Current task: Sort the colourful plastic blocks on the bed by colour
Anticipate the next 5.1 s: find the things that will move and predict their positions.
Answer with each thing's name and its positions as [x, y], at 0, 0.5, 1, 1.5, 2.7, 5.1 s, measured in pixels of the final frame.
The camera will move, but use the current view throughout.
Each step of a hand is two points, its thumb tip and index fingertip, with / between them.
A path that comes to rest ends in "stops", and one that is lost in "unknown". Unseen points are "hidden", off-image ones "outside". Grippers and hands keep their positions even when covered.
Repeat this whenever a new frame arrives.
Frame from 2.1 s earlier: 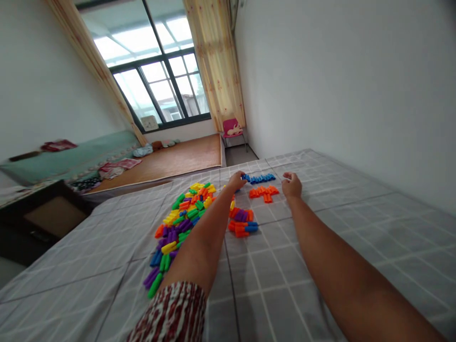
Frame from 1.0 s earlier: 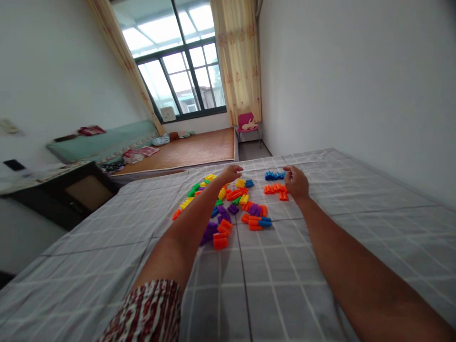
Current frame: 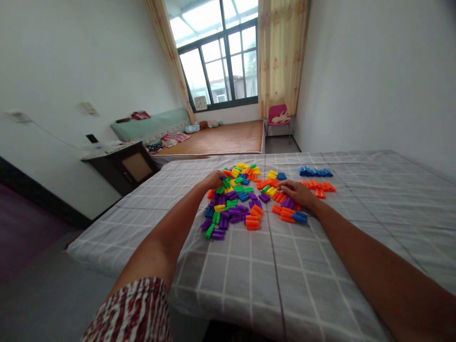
blue plastic block: [244, 197] [246, 195] [289, 165] [319, 164] [334, 171] hidden
blue plastic block: [281, 177] [281, 177] [281, 177] [281, 177] [281, 177] [353, 176]
left hand: [223, 183]/[230, 180] [240, 200]/[250, 195] [289, 170]/[292, 163] [323, 168]/[324, 161] [336, 176]/[334, 169] [350, 176]/[350, 176]
right hand: [282, 189]/[278, 188] [283, 189]/[278, 188] [352, 176]/[348, 172] [354, 173]/[351, 169] [355, 172]/[351, 168] unknown

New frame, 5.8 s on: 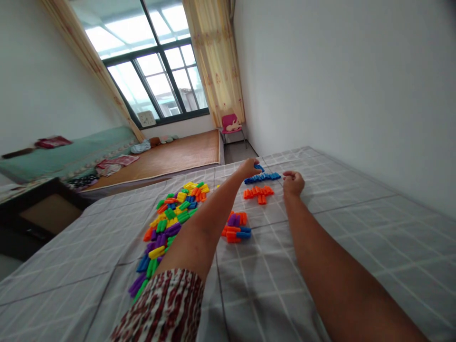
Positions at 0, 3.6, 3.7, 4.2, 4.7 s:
left hand: [260, 172]/[259, 165] [142, 239]/[157, 228] [153, 227]/[166, 219] [242, 187]/[243, 174] [260, 182]/[261, 171]

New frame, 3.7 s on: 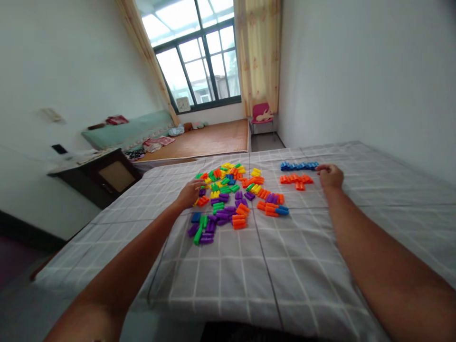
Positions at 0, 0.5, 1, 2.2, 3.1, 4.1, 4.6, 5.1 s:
left hand: [202, 189]/[211, 186] [279, 170]/[282, 159] [298, 169]/[299, 158] [291, 165]/[298, 156] [305, 170]/[308, 156] [308, 168]/[304, 155] [223, 188]/[225, 184] [212, 224]/[221, 207]
right hand: [324, 172]/[319, 168] [321, 171]/[325, 163] [321, 171]/[324, 163] [319, 171]/[321, 164] [319, 172]/[322, 162] [316, 172]/[317, 163] [318, 164]/[316, 154] [261, 190]/[258, 189]

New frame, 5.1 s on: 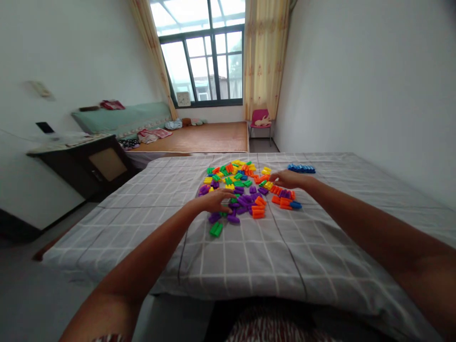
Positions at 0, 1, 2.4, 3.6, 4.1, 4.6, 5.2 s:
yellow plastic block: [269, 185] [319, 190] [308, 199] stops
left hand: [230, 212]/[238, 198] [237, 195]/[241, 191] [253, 201]/[258, 200] [250, 201]/[257, 200] [240, 191]/[244, 188] [228, 190]/[232, 189] [228, 190]/[233, 189]
right hand: [274, 185]/[270, 184] [323, 192]/[320, 186] [313, 204]/[308, 195] [310, 203]/[305, 193] [305, 188]/[301, 185] [263, 189]/[259, 184] [268, 210]/[259, 211]

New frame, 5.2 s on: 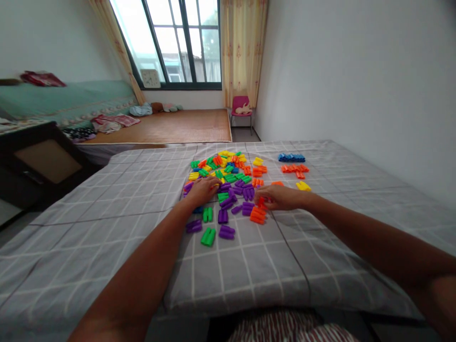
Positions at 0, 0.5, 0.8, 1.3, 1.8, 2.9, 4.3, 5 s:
orange plastic block: [261, 203] [317, 164] [316, 173] [312, 166] stops
yellow plastic block: hidden hidden hidden hidden hidden [224, 156] [230, 155] [231, 166]
left hand: [218, 187]/[223, 185] [219, 186]/[222, 184] [218, 186]/[221, 184] [218, 185]/[221, 184] [213, 181]/[215, 176] [208, 182]/[214, 181] [220, 192]/[226, 190] [220, 191]/[227, 189]
right hand: [266, 206]/[257, 208] [316, 166]/[312, 162] [315, 178]/[312, 169] [310, 173]/[305, 163] [277, 166]/[270, 160] unknown

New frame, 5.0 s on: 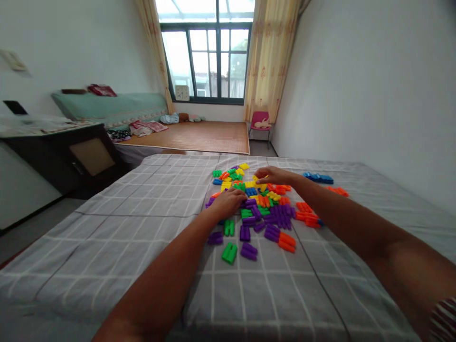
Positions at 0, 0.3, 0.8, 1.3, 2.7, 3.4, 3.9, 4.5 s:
yellow plastic block: [256, 179] [307, 174] [359, 206] [347, 210] hidden hidden [342, 210] [342, 210]
yellow plastic block: hidden [282, 176] [282, 176] [282, 176] [274, 176] [278, 184] [359, 196] [351, 211]
right hand: [257, 184]/[256, 181] [308, 177]/[304, 171] [356, 208]/[349, 199] [350, 218]/[338, 206] [270, 182]/[269, 173] [279, 189]/[271, 183] [351, 202]/[348, 194] [356, 218]/[344, 205]

